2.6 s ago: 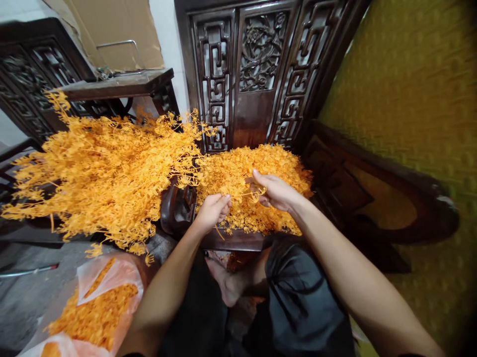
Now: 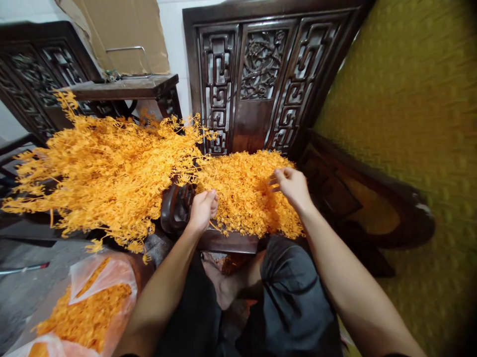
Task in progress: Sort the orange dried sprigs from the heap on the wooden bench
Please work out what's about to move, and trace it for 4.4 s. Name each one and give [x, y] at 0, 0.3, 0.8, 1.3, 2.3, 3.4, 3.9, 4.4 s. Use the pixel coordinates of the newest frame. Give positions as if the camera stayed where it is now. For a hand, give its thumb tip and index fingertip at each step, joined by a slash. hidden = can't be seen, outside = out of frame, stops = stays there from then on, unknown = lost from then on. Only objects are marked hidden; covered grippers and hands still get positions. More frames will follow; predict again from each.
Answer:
orange dried sprig: [233, 195] [243, 200] [243, 200] [235, 204] [240, 197] [237, 198] [237, 194] [232, 200]
left hand: [220, 188]/[216, 199] [234, 196]/[230, 208] [235, 198]/[233, 209] [232, 205]/[234, 214] [231, 192]/[230, 204] [226, 192]/[223, 205] [229, 183]/[239, 195] [229, 183]/[227, 189]
right hand: [264, 171]/[268, 177] [249, 174]/[245, 174] [261, 175]/[264, 175] [228, 201]/[229, 190] [241, 185]/[241, 184] [269, 181]/[275, 183] [252, 188]/[259, 186] [253, 211]/[260, 207]

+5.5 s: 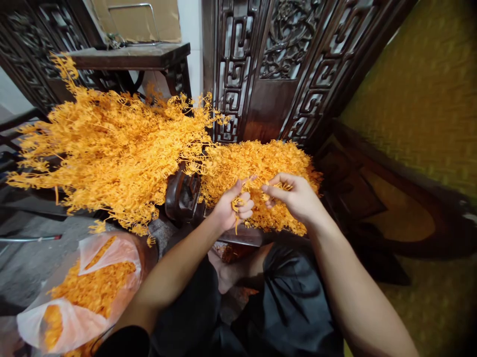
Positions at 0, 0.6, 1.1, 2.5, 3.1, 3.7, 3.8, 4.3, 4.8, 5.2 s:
orange dried sprig: [246, 193] [235, 197] [242, 193] [237, 193] [251, 187] [253, 187] [256, 184] [380, 240] hidden hidden
left hand: [241, 176]/[241, 200] [230, 175]/[233, 191] [233, 173]/[252, 189] [229, 175]/[234, 173] [235, 184]/[237, 179] [244, 184]/[244, 182] [246, 186]/[244, 184] [252, 202]/[252, 193] [254, 208]/[255, 206] [165, 177]/[162, 158]
right hand: [259, 188]/[270, 189] [284, 171]/[293, 173] [255, 155]/[259, 147] [239, 193]/[240, 198] [293, 157]/[301, 152] [284, 160]/[271, 152] [268, 178]/[261, 164] [394, 252]/[409, 251] [305, 268]/[308, 258] [199, 173]/[193, 148]

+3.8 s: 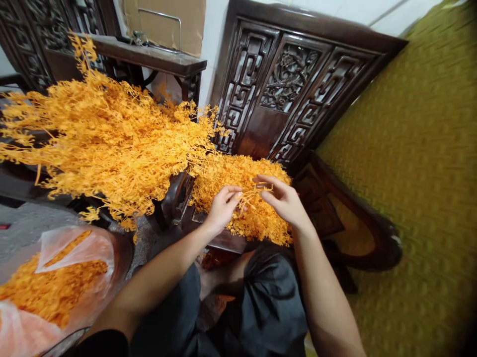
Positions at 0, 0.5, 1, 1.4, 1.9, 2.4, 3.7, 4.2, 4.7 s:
orange dried sprig: [252, 192] [344, 247] hidden hidden hidden hidden hidden hidden hidden
orange dried sprig: hidden hidden hidden hidden hidden [146, 108] [415, 141] [285, 172] [286, 196]
left hand: [244, 193]/[241, 192] [249, 208]/[248, 201] [251, 212]/[251, 212] [171, 173]/[170, 155] [150, 143]/[158, 133] [117, 83]/[117, 89] [308, 123]/[320, 104] [256, 168]/[254, 152] [284, 211]/[283, 185]
right hand: [264, 189]/[258, 176] [353, 256]/[362, 256] [280, 275]/[283, 266] [208, 174]/[207, 151] [195, 151]/[189, 140] [196, 126]/[190, 119] unknown

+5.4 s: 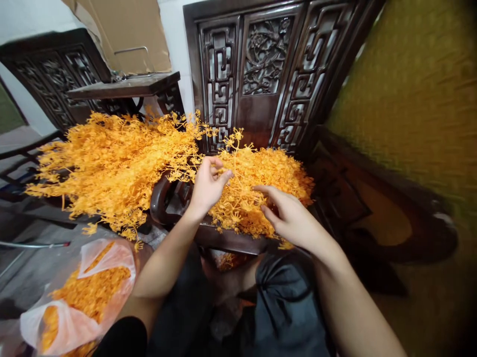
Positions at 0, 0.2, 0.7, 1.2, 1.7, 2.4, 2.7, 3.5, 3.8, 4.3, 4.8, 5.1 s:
orange dried sprig: [237, 183] [243, 201] [245, 261] [230, 285] [244, 272] [264, 214] [266, 218] [250, 231] [255, 215] [253, 184] [255, 192] [270, 201]
left hand: [230, 173]/[228, 167] [225, 183]/[233, 184] [235, 249]/[234, 233] [211, 231]/[213, 241] [241, 275]/[240, 273] [269, 217]/[258, 210] [249, 212]/[242, 211] [232, 218]/[243, 203] [233, 213]/[243, 209] [238, 183]/[241, 180] [237, 184]/[240, 183] [255, 196]/[255, 178]
right hand: [264, 205]/[254, 189] [265, 207]/[260, 198] [241, 285]/[253, 264] [207, 315]/[252, 297] [254, 281]/[264, 254] [268, 212]/[271, 208] [305, 224]/[276, 206] [266, 244]/[283, 230] [289, 220]/[287, 211] [273, 166]/[269, 168] [271, 182]/[272, 183] [259, 192]/[253, 185]

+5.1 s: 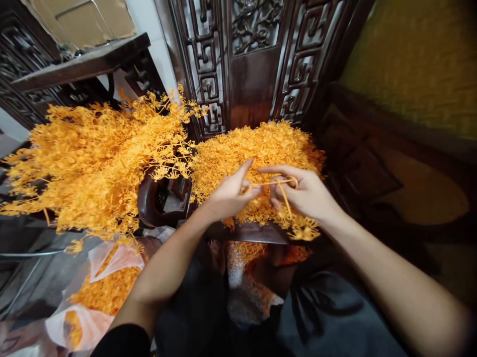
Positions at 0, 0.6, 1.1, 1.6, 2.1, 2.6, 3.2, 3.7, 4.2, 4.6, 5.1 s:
orange dried sprig: [277, 190] [253, 198] [244, 223] [241, 205] [250, 207] [249, 199] [276, 217] [284, 228] [260, 201] [246, 159] [258, 172]
left hand: [259, 187]/[257, 163] [260, 206]/[238, 157] [239, 181]/[243, 187] [220, 162]/[225, 170] [229, 155]/[231, 169] [231, 161]/[235, 169] [250, 198]/[268, 172] [262, 211]/[276, 185] [250, 205]/[246, 206] [247, 183]/[245, 182] [246, 189]/[256, 186]
right hand: [264, 183]/[255, 172] [243, 186]/[242, 189] [223, 210]/[229, 208] [229, 207]/[233, 195] [234, 208]/[257, 209] [242, 204]/[259, 202] [254, 201]/[268, 195] [257, 224]/[264, 216] [267, 190]/[252, 175] [251, 189]/[253, 185] [279, 160]/[284, 157]

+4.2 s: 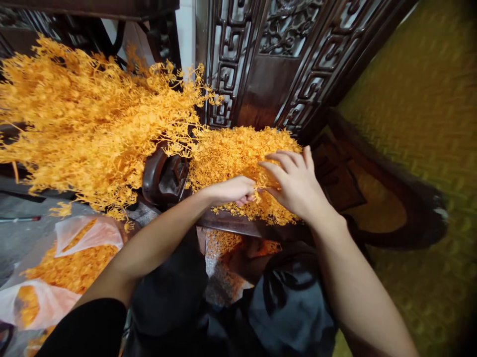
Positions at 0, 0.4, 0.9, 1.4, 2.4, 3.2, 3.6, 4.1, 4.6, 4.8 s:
orange dried sprig: [265, 193] [265, 152] [265, 168] [262, 168] [264, 157] [260, 166] [263, 164] [268, 168] [272, 172] [273, 169]
left hand: [254, 197]/[252, 196] [258, 175]/[258, 174] [256, 180]/[265, 179] [266, 182]/[267, 193] [258, 168]/[258, 179] [261, 173]/[260, 183] [263, 174]/[259, 185] [262, 179]/[261, 188] [265, 187]/[255, 198] [273, 188]/[262, 200]
right hand: [271, 185]/[262, 169] [264, 180]/[264, 178] [283, 162]/[287, 160] [253, 151]/[262, 161] unknown

